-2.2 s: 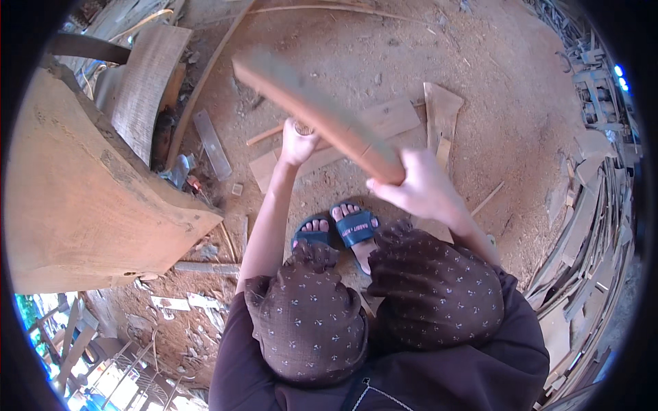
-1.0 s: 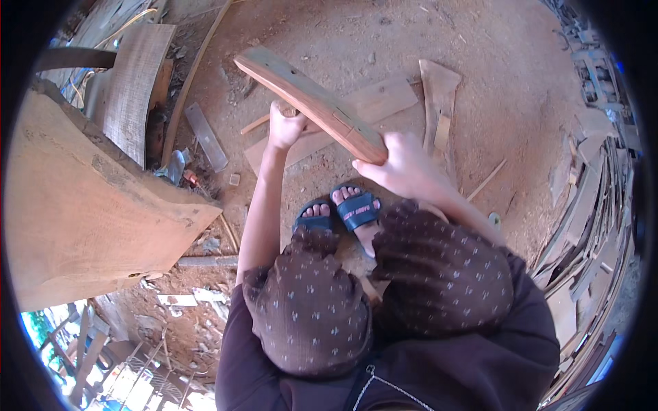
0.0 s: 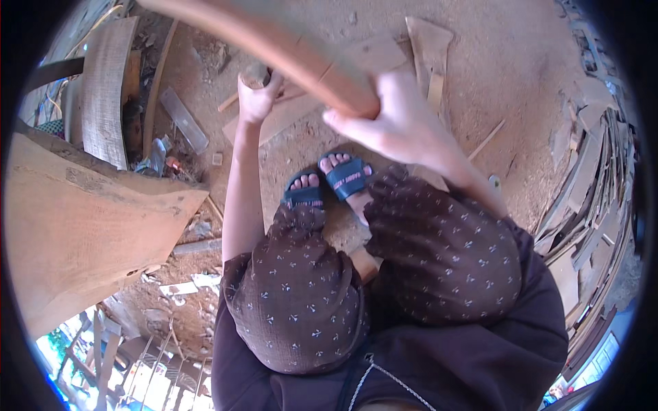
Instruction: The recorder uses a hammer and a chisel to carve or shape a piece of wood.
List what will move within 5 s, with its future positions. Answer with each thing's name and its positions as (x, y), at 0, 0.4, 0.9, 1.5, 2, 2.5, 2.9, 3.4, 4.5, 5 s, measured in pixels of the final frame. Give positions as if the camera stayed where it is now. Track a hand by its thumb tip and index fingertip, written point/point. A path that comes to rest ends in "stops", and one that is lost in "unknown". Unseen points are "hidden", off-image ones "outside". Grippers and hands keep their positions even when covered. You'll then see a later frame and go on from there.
wooden club mallet: (278, 46) (321, 76) (307, 95) stops
wooden-handled chisel: (258, 77) (248, 86) (326, 129) (220, 86) (241, 85) (247, 80) (250, 70) (254, 70) (257, 78) (250, 76)
left hand: (282, 71)/(278, 71) (272, 73)/(271, 85) (339, 133)/(334, 127) (232, 82)/(214, 65) (270, 79)/(224, 64) (273, 77)/(232, 65) (269, 68)/(240, 60) (264, 60)/(242, 37) (260, 51)/(254, 65) (247, 47)/(243, 62)
right hand: (335, 120)/(349, 107) (341, 119)/(358, 120) (333, 142)/(346, 129) (332, 140)/(346, 129) (332, 140)/(348, 127) stops

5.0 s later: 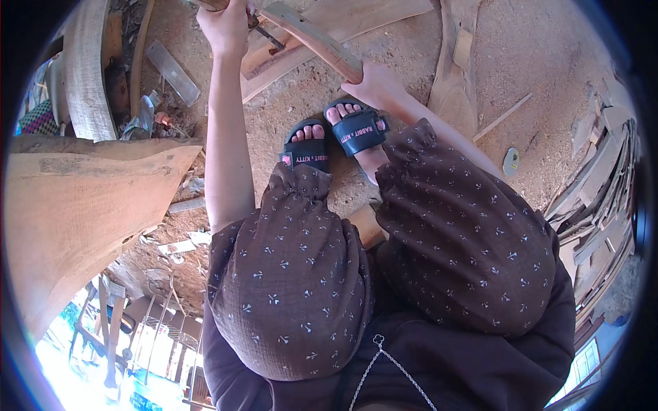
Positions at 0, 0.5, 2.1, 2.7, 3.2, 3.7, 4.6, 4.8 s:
wooden club mallet: (316, 40) (316, 39) outside outside (331, 43) (301, 41) stops
wooden-handled chisel: (243, 15) (247, 15) (270, 13) (251, 13) (256, 10) (257, 21) (310, 97) (240, 80)
left hand: outside/(234, 0) outside/(241, 2) outside outside outside/(271, 5) outside/(270, 6) (335, 119)/(330, 124) (249, 67)/(253, 78)
right hand: (346, 87)/(366, 75) (345, 86)/(366, 72) (373, 64)/(392, 54) (358, 70)/(376, 65) (353, 92)/(366, 83) (322, 81)/(335, 55) (320, 81)/(335, 63) (320, 80)/(336, 63)

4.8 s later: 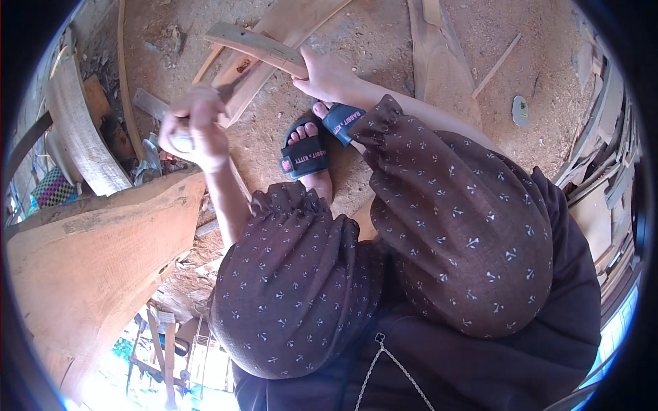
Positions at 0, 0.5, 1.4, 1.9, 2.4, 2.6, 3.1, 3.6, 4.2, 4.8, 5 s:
wooden club mallet: (262, 48) (263, 48) (267, 47) outside hidden (187, 34) (171, 18) outside (304, 58) (325, 67) (292, 54)
wooden-handled chisel: (204, 115) (197, 90) (200, 78) (203, 62) (212, 44) (217, 46) (225, 39) (205, 58) (212, 42) (254, 50) (172, 96)
left hand: (207, 101)/(214, 109) (174, 77)/(182, 90) (193, 60)/(176, 69) (207, 43)/(196, 53) (227, 33)/(212, 38) (226, 37)/(213, 40) (235, 30)/(211, 24) (221, 38)/(209, 40) (228, 24)/(226, 26) (272, 32)/(266, 26) (147, 76)/(132, 84)
right hand: (295, 81)/(306, 59) (296, 80)/(308, 59) (299, 79)/(311, 59) (299, 32)/(316, 15) (264, 83)/(282, 39) (268, 79)/(284, 44) (270, 63)/(278, 56) (275, 77)/(277, 44) (327, 86)/(339, 79) (333, 86)/(345, 69) (330, 88)/(343, 72)

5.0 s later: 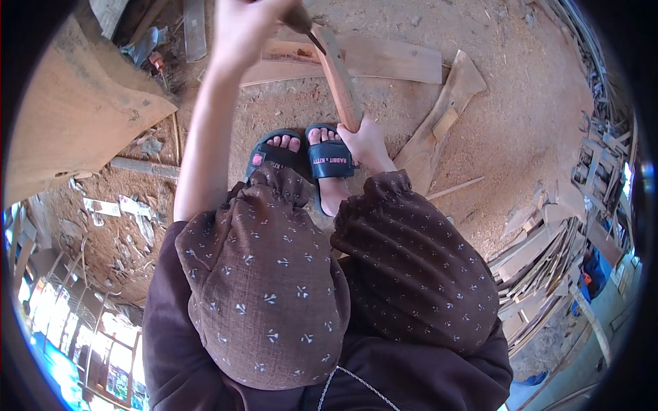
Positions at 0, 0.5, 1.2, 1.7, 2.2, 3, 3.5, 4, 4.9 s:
wooden club mallet: (337, 79) (338, 79) (334, 79) (334, 79) (334, 77) (379, 67) (369, 85) (359, 81) (354, 84)
wooden-handled chisel: (296, 20) (286, 22) (278, 84) (283, 87) (296, 85) (257, 30) (236, 37) (292, 25) (287, 59)
left hand: outside (309, 22)/(299, 4) (291, 87)/(296, 82) (300, 91)/(305, 87) (320, 86)/(323, 82) (282, 27)/(285, 19) (248, 22)/(249, 16) (300, 34)/(304, 8) (311, 61)/(316, 58)
right hand: (340, 127)/(356, 123) (341, 129)/(359, 123) (340, 129)/(358, 124) (338, 130)/(355, 125) (341, 128)/(356, 122) (375, 116)/(386, 116) (367, 131)/(382, 133) (359, 128)/(376, 127) (358, 134)/(373, 130)

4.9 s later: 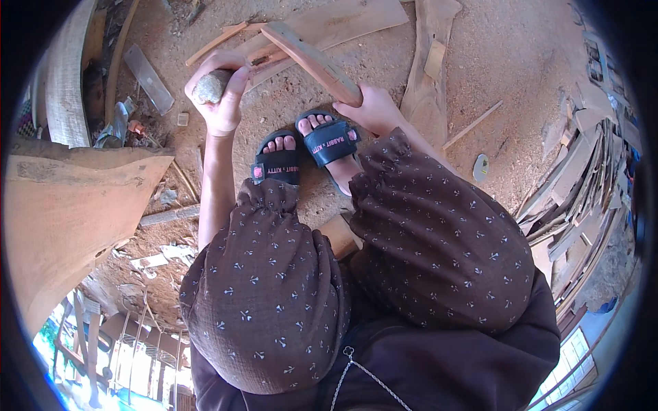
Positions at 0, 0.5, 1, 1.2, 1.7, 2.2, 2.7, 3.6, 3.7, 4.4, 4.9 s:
wooden club mallet: (314, 62) (315, 62) outside (302, 78) (478, 22) outside (297, 56) (318, 64) (314, 64) (319, 65) (314, 64)
wooden-handled chisel: (218, 83) (265, 102) (264, 58) (268, 54) (279, 44) (267, 50) (252, 50) (224, 51) (222, 53) (225, 9) (226, 82)
left hand: (240, 72)/(244, 66) (287, 85)/(283, 87) (287, 46)/(277, 52) (284, 48)/(277, 44) (298, 42)/(290, 36) (293, 42)/(282, 35) (296, 36)/(286, 32) (236, 30)/(238, 42) (234, 31)/(234, 43) outside (241, 59)/(240, 70)
right hand: (339, 108)/(356, 96) (338, 107)/(354, 97) (402, 90)/(407, 73) (386, 115)/(391, 91) (387, 118)/(395, 88) (393, 102)/(407, 95) (369, 108)/(384, 84) (330, 109)/(346, 110) stops

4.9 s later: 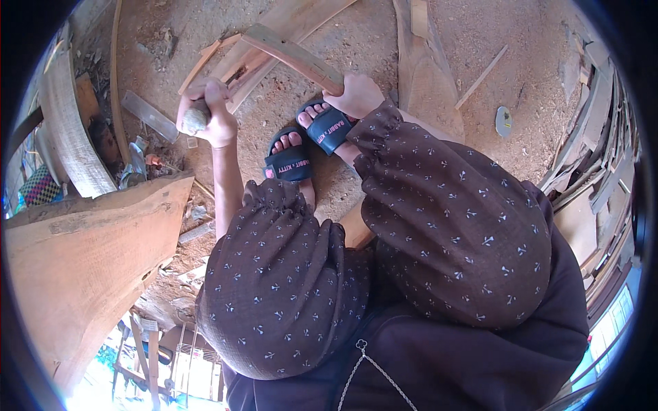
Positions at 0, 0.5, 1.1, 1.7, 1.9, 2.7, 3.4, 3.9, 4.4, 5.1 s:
wooden club mallet: (295, 58) (294, 59) (297, 54) (254, 80) (264, 66) outside (295, 32) (285, 64) stops
wooden-handled chisel: (204, 108) (205, 112) (203, 95) hidden hidden (238, 51) (222, 63) (193, 64) (178, 73) (204, 98)
left hand: (210, 84)/(213, 93) (215, 86)/(220, 91) (215, 70)/(221, 76) (238, 63)/(235, 73) (247, 52)/(240, 59) (255, 45)/(246, 48) (232, 40)/(232, 44) (204, 42)/(207, 61) (162, 50)/(160, 64) (203, 73)/(209, 84)
right hand: (326, 95)/(343, 92) (326, 97)/(343, 92) (329, 93)/(347, 88) (344, 101)/(345, 75) (355, 98)/(358, 71) (349, 101)/(356, 78) (326, 84)/(347, 83) (314, 105)/(335, 98) stops

